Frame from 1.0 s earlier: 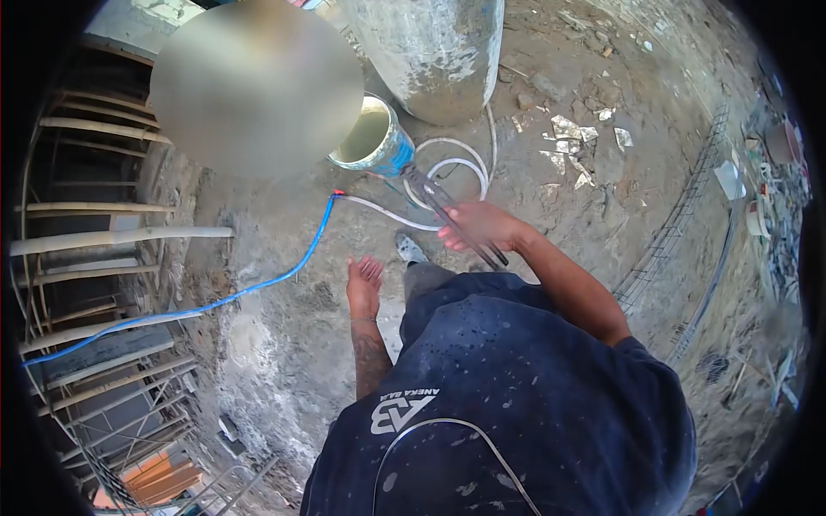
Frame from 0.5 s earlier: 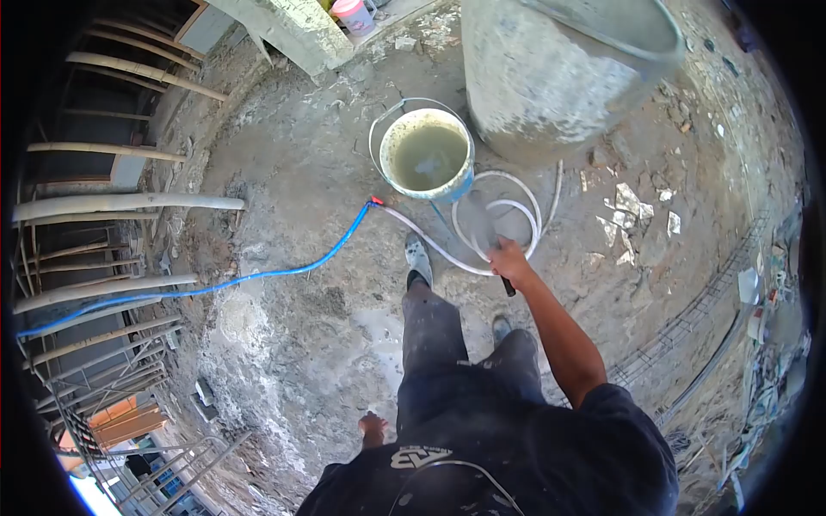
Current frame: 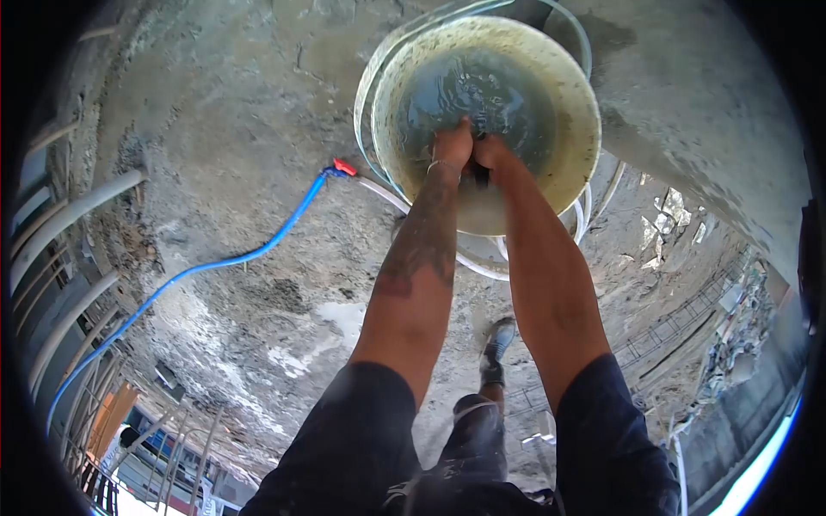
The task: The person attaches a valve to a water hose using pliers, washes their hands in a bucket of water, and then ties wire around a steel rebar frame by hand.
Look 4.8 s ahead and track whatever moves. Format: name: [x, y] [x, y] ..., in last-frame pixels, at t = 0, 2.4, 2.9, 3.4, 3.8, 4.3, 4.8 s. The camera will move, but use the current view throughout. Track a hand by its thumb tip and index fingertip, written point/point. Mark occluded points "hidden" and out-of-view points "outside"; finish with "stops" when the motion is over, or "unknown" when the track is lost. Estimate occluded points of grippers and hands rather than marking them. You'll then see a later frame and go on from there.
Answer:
long dark steel pliers: [478, 157] [655, 317] [680, 408] [674, 396] [666, 417] [678, 422] [679, 414]
left hand: [462, 120]/[449, 132] [646, 320]/[643, 324] [679, 409]/[677, 407] [670, 400]/[666, 399] [663, 420]/[663, 414] [678, 424]/[678, 420] [676, 418]/[675, 413]
right hand: [460, 144]/[461, 151] [598, 491]/[591, 486] [617, 484]/[609, 484] [646, 478]/[643, 476] [667, 472]/[669, 471] [684, 468]/[683, 466] [676, 482]/[676, 481]

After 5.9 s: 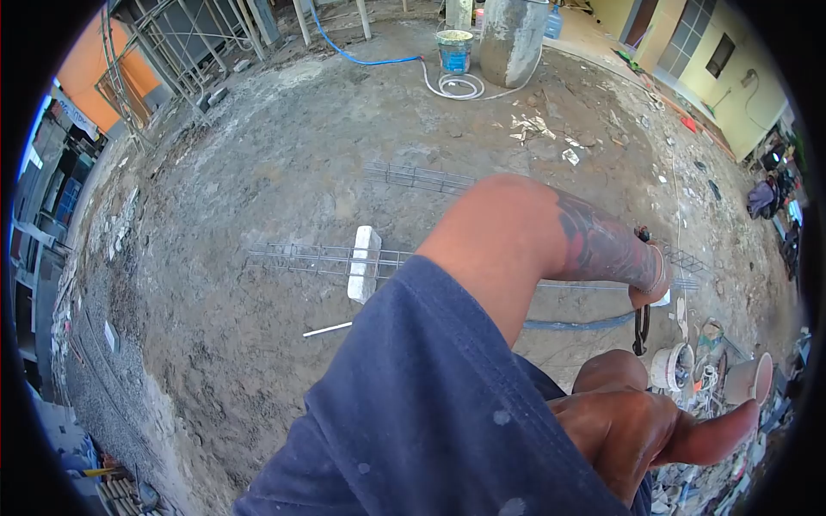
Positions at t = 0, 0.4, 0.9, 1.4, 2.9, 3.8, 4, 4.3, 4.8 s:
long dark steel pliers: [641, 299] [587, 292] [555, 298] [524, 230] hidden [402, 309] [397, 324] [380, 330] [384, 383]
left hand: [634, 297]/[636, 290] [588, 292]/[594, 289] [560, 299]/[567, 296] [544, 300]/[550, 292] [558, 359]/[559, 341] [378, 327]/[375, 317] [375, 340]/[372, 332] [377, 344]/[366, 343] [396, 385]/[385, 385]
right hand: [702, 406]/[654, 436] [597, 406]/[457, 390] [577, 374]/[515, 357] [447, 214]/[412, 207] [407, 405]/[354, 350] [465, 391]/[463, 386] [464, 389]/[461, 386] [459, 405]/[481, 402] [455, 413]/[487, 416]

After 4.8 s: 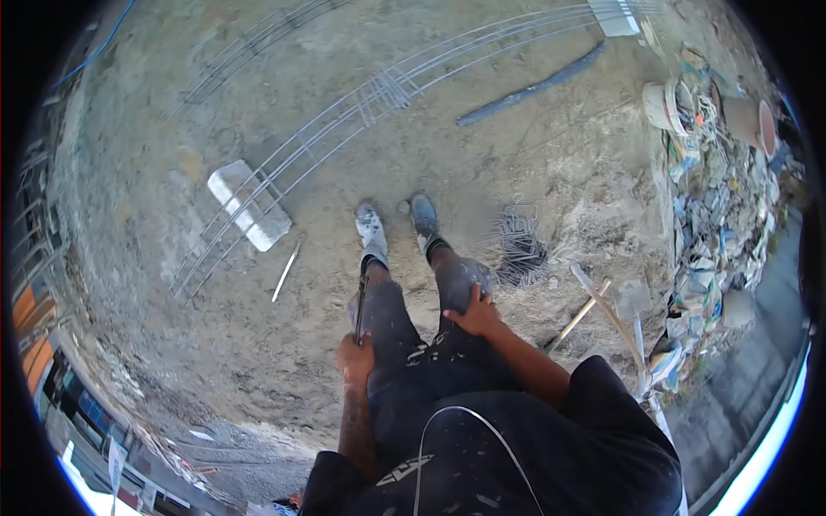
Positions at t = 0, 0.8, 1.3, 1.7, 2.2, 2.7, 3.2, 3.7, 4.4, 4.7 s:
long dark steel pliers: [359, 316] [364, 192] [390, 171] [396, 172] [377, 186] stops
thin dark tie wire: hidden [514, 179] hidden hidden hidden [480, 75] [280, 193] [282, 195] [289, 179] [292, 172]
left hand: [366, 335]/[357, 339] [356, 205]/[355, 204] [377, 186]/[377, 177] [390, 181]/[388, 174] [362, 191]/[350, 167] [287, 201]/[276, 182] [266, 202]/[261, 173] [244, 200]/[256, 177] [235, 173]/[245, 154] [231, 163]/[245, 146]
right hand: [447, 313]/[485, 283] [503, 192]/[509, 197] [515, 179]/[516, 184] [499, 145]/[497, 148] [507, 152]/[506, 150] [448, 63]/[448, 57] [297, 196]/[289, 194] [301, 201]/[295, 193] [304, 184]/[305, 187] [307, 183]/[306, 184]

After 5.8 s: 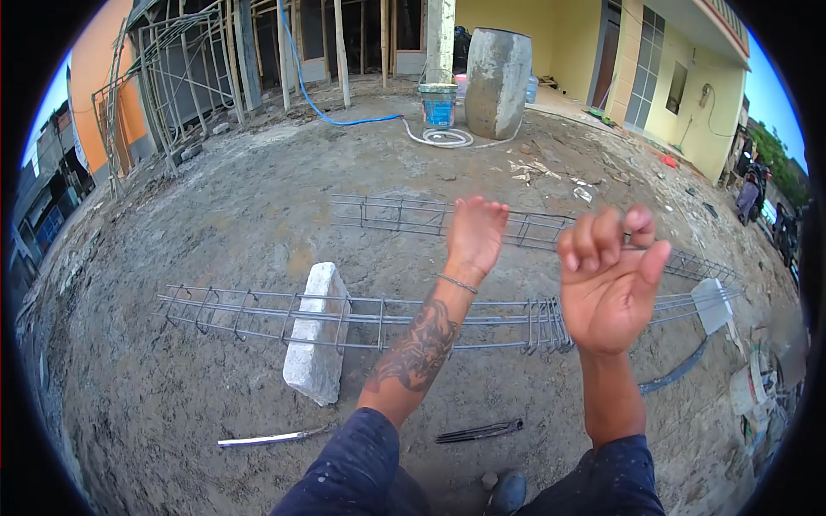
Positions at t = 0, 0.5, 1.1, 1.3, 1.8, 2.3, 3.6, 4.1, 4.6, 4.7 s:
thin dark tie wire: [555, 232] [484, 273] [523, 248] [513, 310] [539, 255] [565, 260] [554, 249] [537, 260] [591, 274] [592, 273]
left hand: [460, 197]/[479, 201] [449, 182]/[464, 205] [469, 189]/[489, 216] [501, 198]/[500, 225] [527, 207]/[546, 217] [561, 305]/[569, 271] [564, 312]/[574, 276] [546, 265]/[560, 260] [574, 302]/[565, 330] [571, 302]/[560, 327]
right hand: [666, 239]/[625, 231] [509, 293]/[496, 339] [540, 260]/[560, 264] [563, 299]/[516, 358] [542, 268]/[541, 271] [558, 254]/[544, 287] [549, 274]/[543, 287] [549, 267]/[541, 287] [654, 211]/[644, 201] [683, 207]/[658, 203]

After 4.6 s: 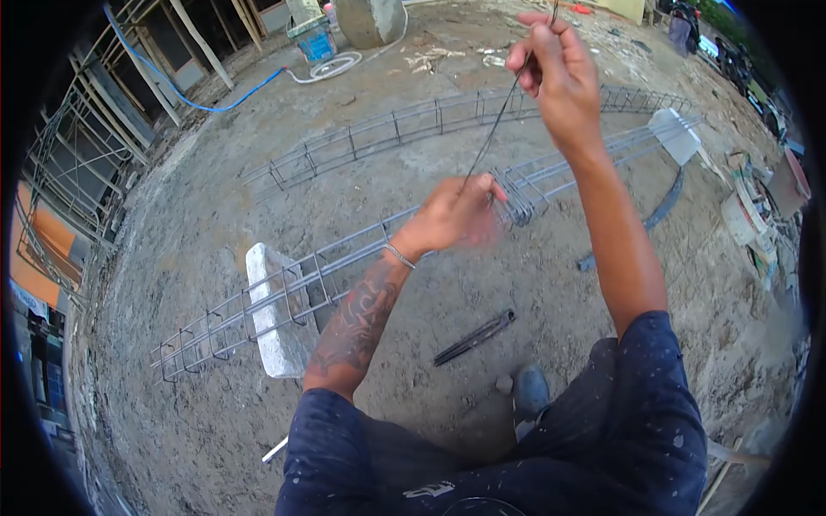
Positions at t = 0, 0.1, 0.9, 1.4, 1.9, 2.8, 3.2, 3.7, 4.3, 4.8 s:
thin dark tie wire: [489, 135] [488, 135] [511, 197] [474, 254] [430, 327] [313, 399] [325, 388] [306, 335] [301, 323] [292, 323]
left hand: [486, 176]/[494, 210] [482, 178]/[486, 209] [519, 217]/[508, 228] [478, 298]/[453, 270] [276, 333]/[272, 324] [276, 317]/[288, 319] [275, 311]/[283, 313] [284, 312]/[283, 302] [292, 305]/[294, 305] [283, 327]/[285, 322]
right hand: [538, 30]/[520, 25] [578, 13]/[540, 20] [512, 66]/[500, 76] [410, 133]/[400, 143] [357, 290]/[365, 293] [279, 334]/[288, 338] [297, 348]/[294, 347] [318, 323]/[319, 322] [306, 323]/[316, 320] [301, 321]/[300, 310]

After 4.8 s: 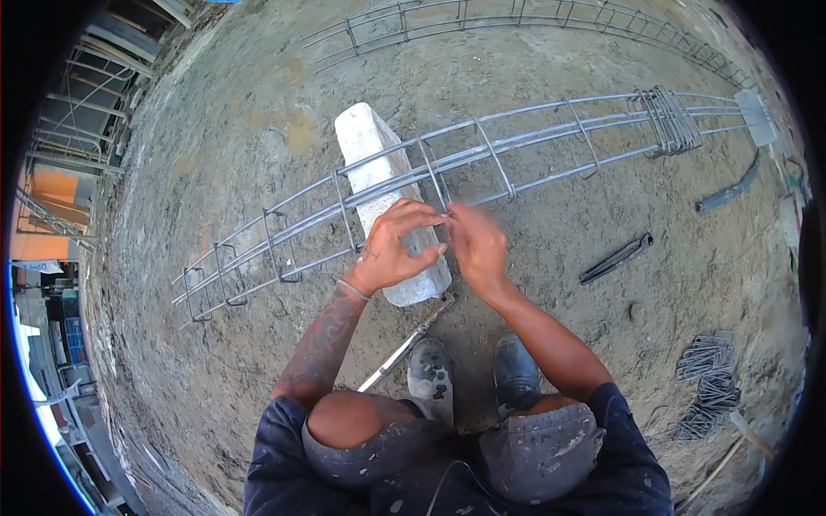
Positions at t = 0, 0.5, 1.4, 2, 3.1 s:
left hand: [438, 229]/[441, 221] [437, 228]/[429, 215] [442, 212]/[439, 222] [431, 201]/[431, 203] [441, 230]/[443, 217]
right hand: [457, 220]/[460, 203] [453, 223]/[451, 211] [451, 217]/[455, 208] [452, 219]/[456, 210] [466, 246]/[470, 232]

